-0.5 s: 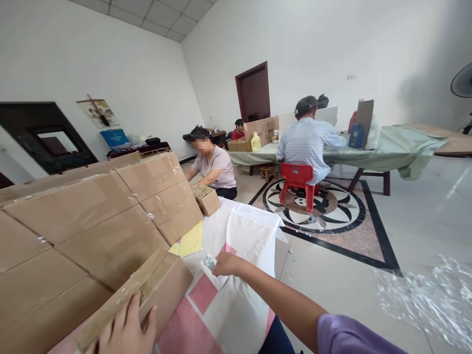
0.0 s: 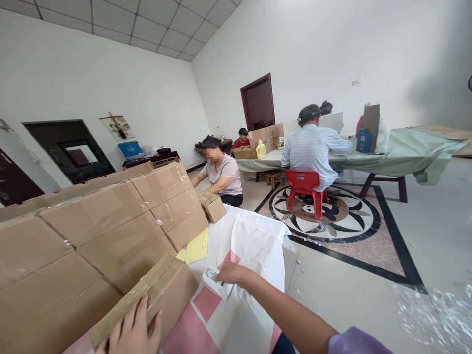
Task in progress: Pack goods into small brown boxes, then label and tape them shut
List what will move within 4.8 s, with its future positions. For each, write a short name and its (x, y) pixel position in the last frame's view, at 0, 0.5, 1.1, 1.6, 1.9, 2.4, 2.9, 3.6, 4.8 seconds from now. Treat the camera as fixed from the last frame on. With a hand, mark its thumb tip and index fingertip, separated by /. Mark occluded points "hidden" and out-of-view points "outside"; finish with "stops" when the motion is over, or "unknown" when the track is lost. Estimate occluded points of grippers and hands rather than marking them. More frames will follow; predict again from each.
small brown cardboard box: (153, 303) (156, 299) (145, 308) stops
left hand: (152, 311)/(143, 297) (143, 316)/(141, 304) (230, 300)/(218, 267) (224, 287)/(211, 265) (224, 287)/(210, 265) (225, 289)/(210, 267) (228, 288)/(212, 266) (229, 288)/(212, 267) (217, 291)/(213, 279)
right hand: (216, 281)/(220, 280) (220, 280)/(223, 280) (213, 275)/(219, 280) (215, 275)/(223, 281) (217, 274)/(224, 280) (222, 279)/(226, 287) (227, 283)/(230, 291) (228, 280)/(231, 289) (225, 286)/(229, 295)

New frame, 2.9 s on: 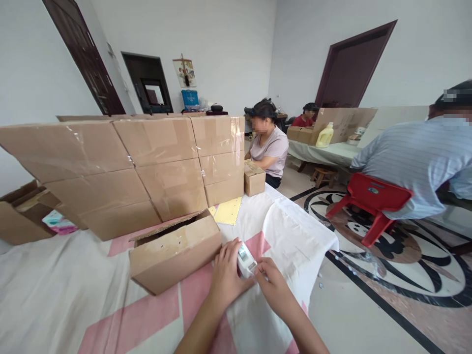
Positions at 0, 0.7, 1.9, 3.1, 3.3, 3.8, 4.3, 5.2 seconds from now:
small brown cardboard box: (176, 253) (176, 253) (176, 253) (172, 254) (176, 251) (173, 253) (180, 252) (168, 271)
left hand: (252, 272)/(243, 242) (254, 273)/(242, 243) (247, 277)/(244, 260) (183, 229)/(177, 234) (186, 231)/(179, 232) (184, 230)/(173, 222) (185, 237)/(184, 226) (135, 287)/(144, 268)
right hand: (255, 269)/(256, 280) (258, 268)/(258, 278) (257, 277)/(259, 288) (195, 230)/(193, 219) (195, 231)/(192, 221) (196, 233)/(193, 223) (195, 235)/(193, 225) (196, 294)/(192, 237)

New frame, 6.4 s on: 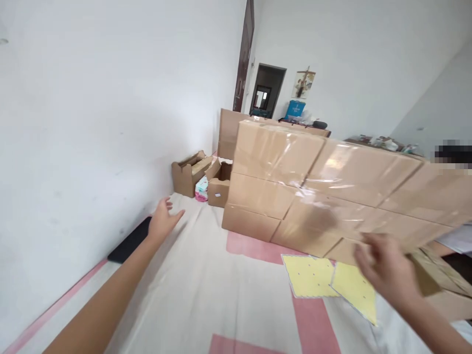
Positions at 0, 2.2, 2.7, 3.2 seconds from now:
brown cardboard box with torn flaps: (190, 174) hidden hidden (248, 313)
pink and white soft packet: (201, 189) (220, 273) outside outside

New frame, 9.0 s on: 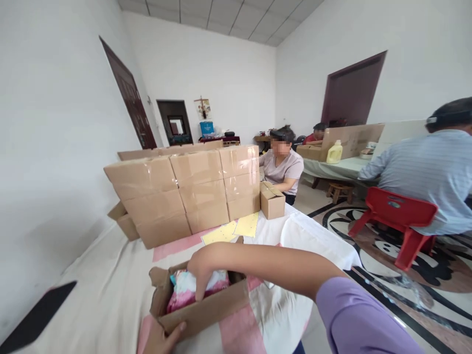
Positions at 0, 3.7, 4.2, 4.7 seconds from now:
brown cardboard box with torn flaps: (199, 300) (218, 267) (226, 265) (210, 276)
pink and white soft packet: (195, 287) (212, 273) stops
right hand: (203, 305)/(200, 281) (239, 258)/(221, 263) (250, 256)/(234, 273) (242, 255)/(230, 264)

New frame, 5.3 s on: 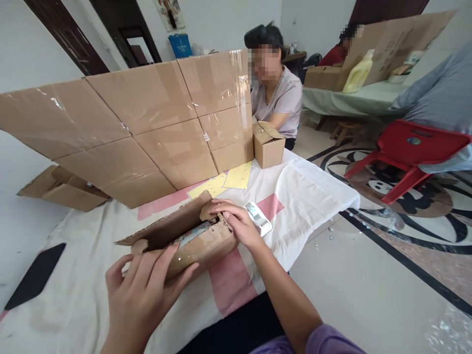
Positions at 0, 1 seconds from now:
left hand: (190, 261)/(176, 246) (148, 271)/(143, 262)
right hand: (226, 212)/(211, 213) (220, 216)/(210, 199)

